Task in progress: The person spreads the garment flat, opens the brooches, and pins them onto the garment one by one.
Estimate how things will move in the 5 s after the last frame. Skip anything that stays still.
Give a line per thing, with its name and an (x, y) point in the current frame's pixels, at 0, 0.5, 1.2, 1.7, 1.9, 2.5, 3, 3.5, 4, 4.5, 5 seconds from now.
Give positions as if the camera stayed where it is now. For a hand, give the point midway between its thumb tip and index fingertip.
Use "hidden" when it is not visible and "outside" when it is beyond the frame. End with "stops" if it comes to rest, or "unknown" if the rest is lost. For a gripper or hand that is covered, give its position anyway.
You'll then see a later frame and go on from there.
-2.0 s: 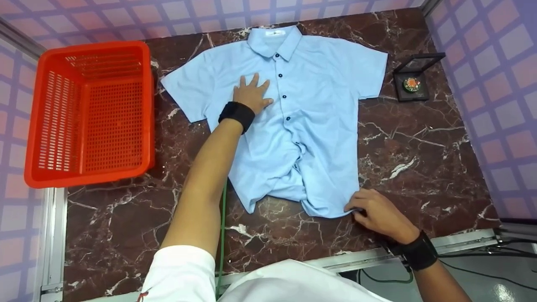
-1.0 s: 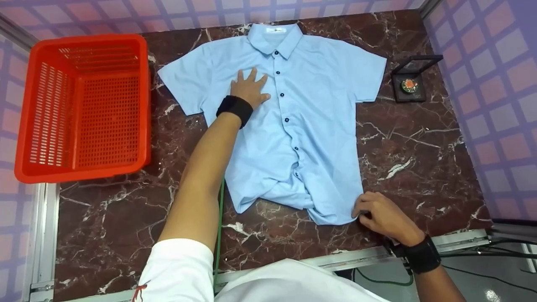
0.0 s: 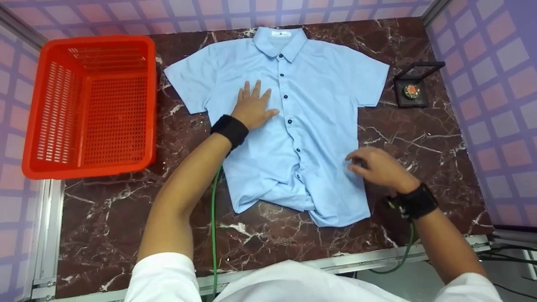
left hand: (270, 97) (281, 153) (256, 189) (241, 186) (238, 192) (228, 207) (222, 213) (209, 239) (220, 233) (263, 224) (286, 213)
right hand: (343, 161) (330, 108) (310, 91) unknown

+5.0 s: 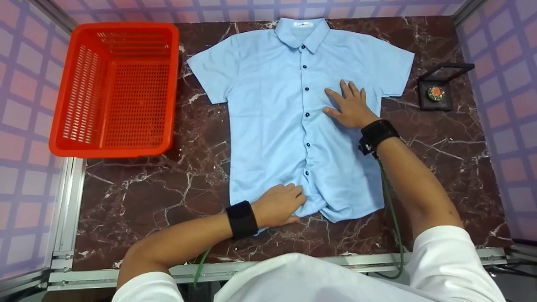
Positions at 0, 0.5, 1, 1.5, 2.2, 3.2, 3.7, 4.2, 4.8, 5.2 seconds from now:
round orange and green brooch: (435, 94) (435, 94) (435, 94) (435, 94) (435, 94) (435, 94) (432, 93) (434, 94) (423, 95) (405, 94)
left hand: (296, 208) (293, 187) (293, 185) (291, 217) (266, 152) (254, 149) (253, 150) unknown

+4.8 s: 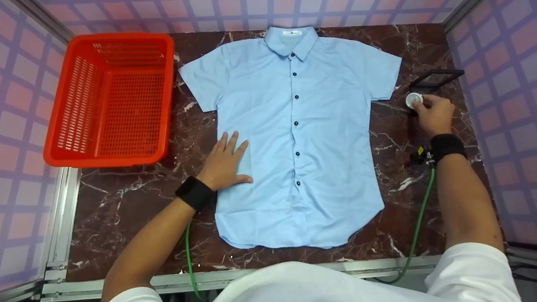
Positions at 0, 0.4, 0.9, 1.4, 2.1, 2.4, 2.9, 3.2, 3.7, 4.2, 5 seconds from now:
round orange and green brooch: (415, 101) (397, 100) (380, 93) (368, 84) (358, 76) (353, 72) (342, 66) (343, 66) (340, 66) (343, 67) (336, 68)
left hand: (247, 157) (248, 155) (268, 108) (302, 75) (319, 74) (318, 71) (321, 68) (318, 70) (321, 69) (318, 70) (323, 67)
right hand: (412, 95) (394, 94) (375, 89) (360, 81) (348, 75) (344, 73) (333, 68) (336, 68) (333, 70) (336, 70) (331, 70)

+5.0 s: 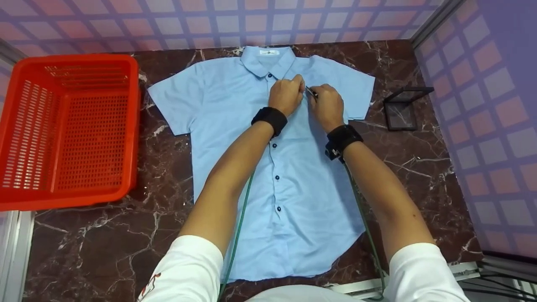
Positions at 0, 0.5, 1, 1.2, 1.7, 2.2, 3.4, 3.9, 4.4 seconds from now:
left hand: (298, 87) (295, 86) (296, 88) (297, 89) (298, 92) (292, 89) (283, 98) (284, 99) (275, 91)

